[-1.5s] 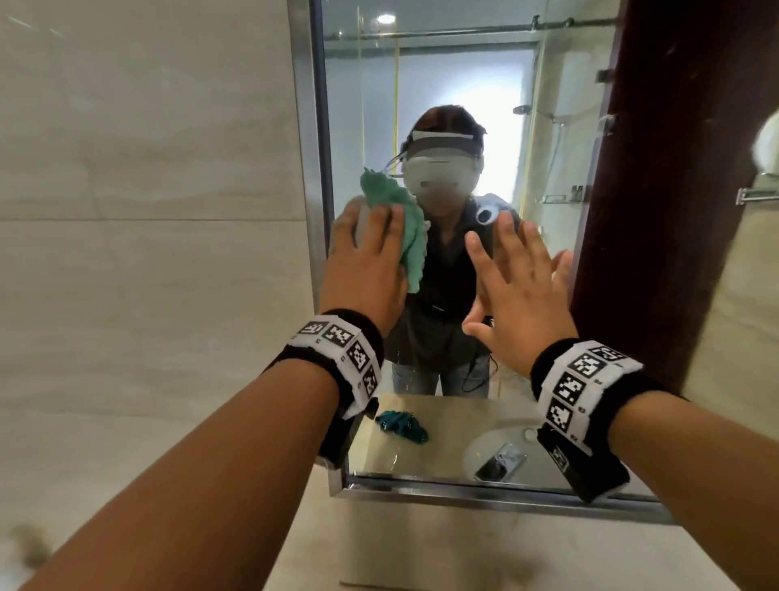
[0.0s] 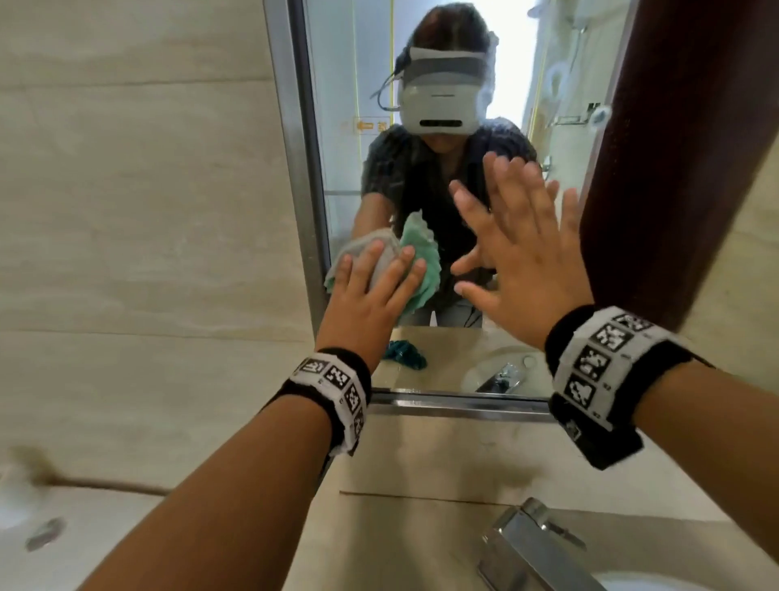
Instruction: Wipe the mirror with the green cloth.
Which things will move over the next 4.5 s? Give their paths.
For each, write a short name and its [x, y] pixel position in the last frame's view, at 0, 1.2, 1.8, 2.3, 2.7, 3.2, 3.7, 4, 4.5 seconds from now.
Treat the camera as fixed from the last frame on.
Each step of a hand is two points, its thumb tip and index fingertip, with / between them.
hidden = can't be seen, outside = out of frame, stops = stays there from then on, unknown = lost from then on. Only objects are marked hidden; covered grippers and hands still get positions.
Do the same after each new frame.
green and gray cloth: [392, 262] [405, 306] [449, 235] [536, 187] outside [592, 108] [648, 71] [554, 252] [539, 373]
left hand: [381, 316]/[416, 259] [400, 363]/[431, 313] [451, 291]/[482, 230] [522, 250]/[573, 198] [561, 80]/outside [588, 170]/[649, 99] [639, 136]/[693, 77] [547, 303]/[598, 277] [524, 438]/[559, 414]
right hand: [458, 289]/[464, 194] [463, 336]/[460, 246] [530, 254]/[520, 164] [615, 194]/[636, 81] [669, 181]/[697, 36] [689, 176]/[724, 41] [703, 174]/[777, 56] [682, 242]/[729, 151] [689, 373]/[680, 301]

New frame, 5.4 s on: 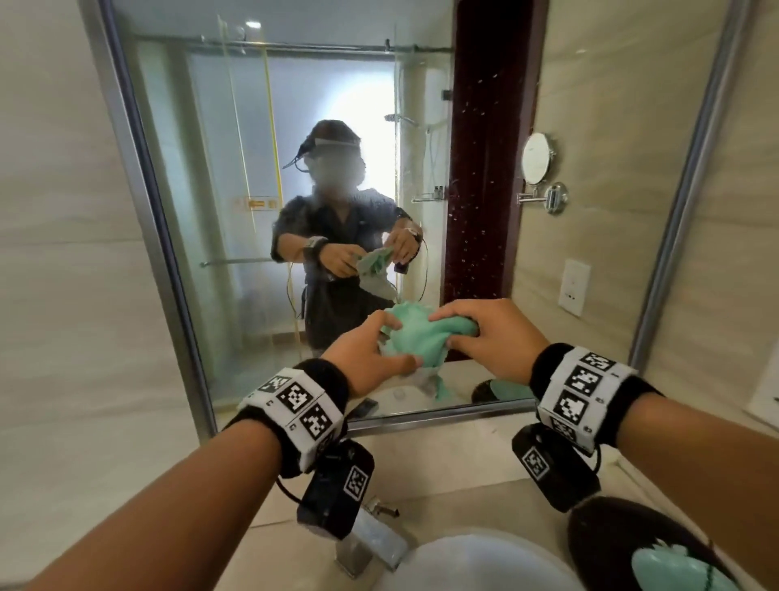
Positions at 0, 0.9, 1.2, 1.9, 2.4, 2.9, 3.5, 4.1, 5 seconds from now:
green and gray cloth: [421, 338] [531, 308] [531, 312] [508, 298] [515, 286] [516, 271] [515, 251] [503, 123] [502, 44]
left hand: [420, 359]/[403, 322] [498, 311]/[498, 291] [503, 300]/[516, 294] [503, 275]/[503, 277] [521, 292]/[510, 264] [528, 291]/[497, 251] [520, 255]/[493, 234] [479, 130]/[463, 88] [449, 138]/[434, 30]
right hand: [447, 342]/[429, 318] [555, 309]/[565, 301] [542, 319]/[540, 305] [521, 310]/[512, 273] [528, 285]/[519, 266] [530, 290]/[522, 243] [522, 256]/[508, 225] [514, 127]/[511, 92] [505, 50]/[496, 18]

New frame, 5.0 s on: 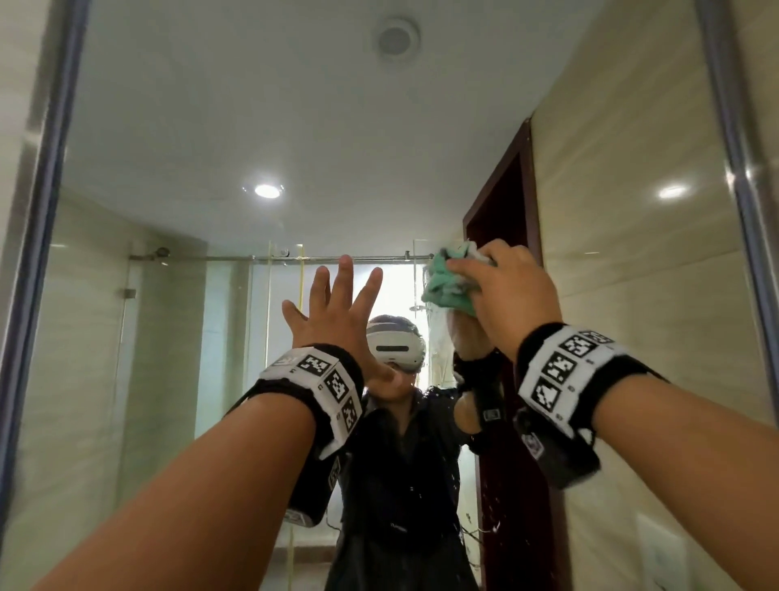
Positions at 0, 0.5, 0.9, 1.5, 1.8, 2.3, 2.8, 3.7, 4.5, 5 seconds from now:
green and gray cloth: [454, 279] [455, 237] [444, 260] [393, 250] [436, 291] [397, 452] [395, 483] [485, 325] [531, 282] [499, 395]
left hand: [403, 378]/[376, 267] [404, 381]/[375, 267] [405, 382]/[375, 268] [404, 382]/[369, 269] [400, 382]/[371, 268] [387, 547]/[361, 395] [374, 559]/[357, 415] [444, 466]/[407, 336] stops
right hand: [457, 286]/[443, 256] [466, 242]/[448, 224] [461, 266]/[446, 241] [401, 256]/[387, 240] [451, 301]/[430, 282] [424, 483]/[396, 455] [414, 512]/[389, 493] [510, 334]/[485, 312] [550, 296]/[529, 268] [530, 408]/[499, 383]

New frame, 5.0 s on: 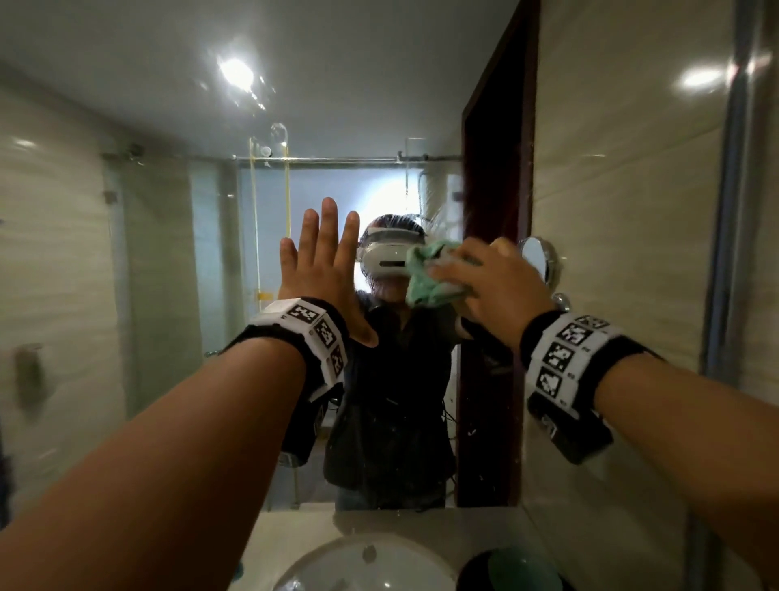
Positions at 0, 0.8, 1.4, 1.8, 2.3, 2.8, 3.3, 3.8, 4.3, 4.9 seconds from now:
green and gray cloth: [436, 274] [494, 246] [416, 384] [371, 343] [377, 360] [367, 450] [359, 570] [362, 582] [412, 512] [442, 432]
left hand: [380, 339]/[350, 210] [381, 358]/[345, 237] [350, 453]/[338, 343] [351, 453]/[332, 347] [328, 464]/[318, 381] [303, 520]/[306, 443] [309, 566]/[307, 474] [334, 588]/[318, 501] [314, 586]/[322, 501] [379, 540]/[376, 453]
right hand: [465, 287]/[436, 262] [518, 269]/[495, 239] [437, 399]/[411, 380] [390, 369]/[363, 347] [397, 382]/[369, 357] [381, 472]/[362, 444] outside/[361, 590] outside [439, 548]/[421, 517] [468, 457]/[446, 429]

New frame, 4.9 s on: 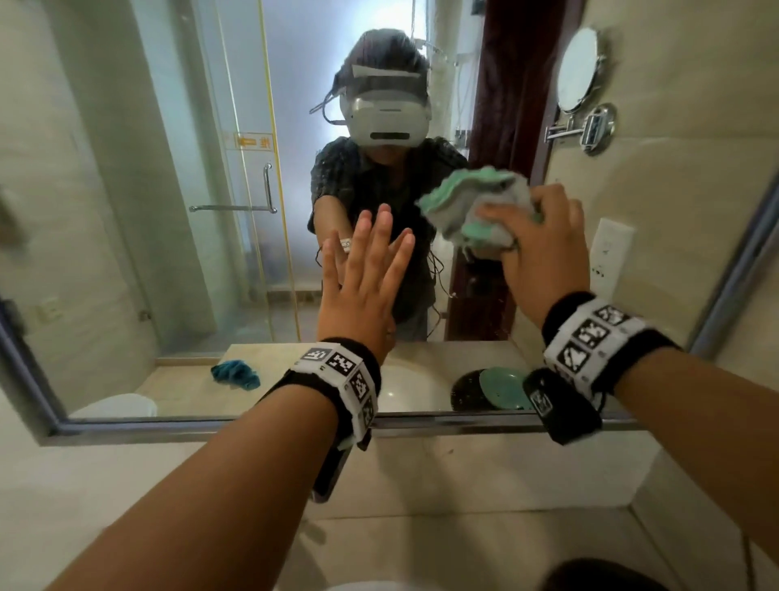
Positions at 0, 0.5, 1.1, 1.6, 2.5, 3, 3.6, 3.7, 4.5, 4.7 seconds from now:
green and gray cloth: [478, 211] [453, 391] [438, 406] [522, 160] [510, 142] outside outside outside outside outside
left hand: [400, 326]/[402, 232] [392, 344]/[407, 265] [398, 371]/[400, 280] [448, 255]/[443, 121] [494, 175]/[473, 12] [535, 51]/outside [528, 67]/outside stops
right hand: [506, 236]/[484, 206] [469, 407]/[456, 404] [456, 419]/[440, 411] [555, 202]/[525, 160] [543, 173]/[509, 141] outside outside outside outside outside

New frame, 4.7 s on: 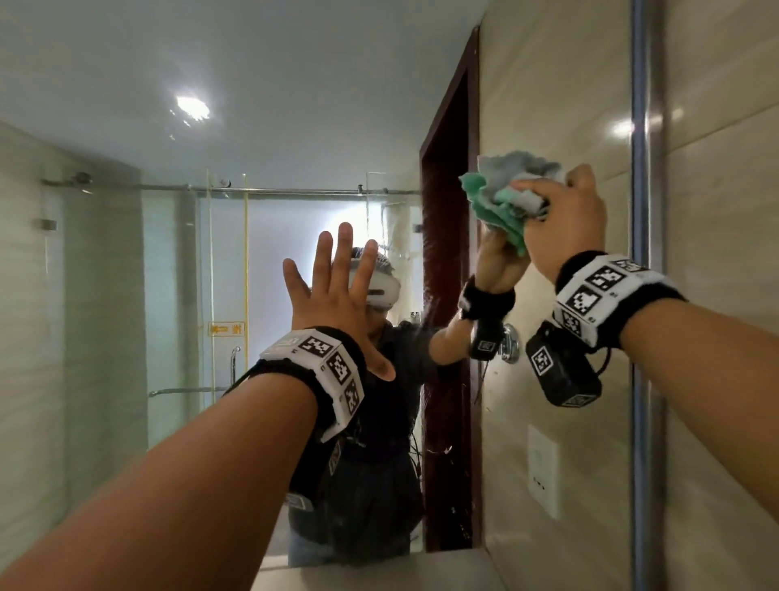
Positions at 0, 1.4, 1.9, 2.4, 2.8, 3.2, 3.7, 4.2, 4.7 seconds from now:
green and gray cloth: [512, 197] [440, 266] [485, 272] [503, 268] [507, 287] [481, 365] [524, 334] [585, 313] [509, 343]
left hand: [399, 370]/[366, 240] [402, 373]/[365, 239] [401, 373]/[367, 237] [422, 409]/[409, 279] [426, 410]/[410, 278] [430, 412]/[410, 278] [431, 412]/[409, 278] [431, 414]/[410, 278] [413, 455]/[392, 327]
right hand: [530, 213]/[512, 181] [463, 293]/[433, 267] [496, 302]/[488, 262] [522, 294]/[498, 262] [544, 309]/[517, 279] [509, 393]/[474, 362] [548, 365]/[519, 331] [606, 342]/[588, 305] [532, 371]/[506, 335]

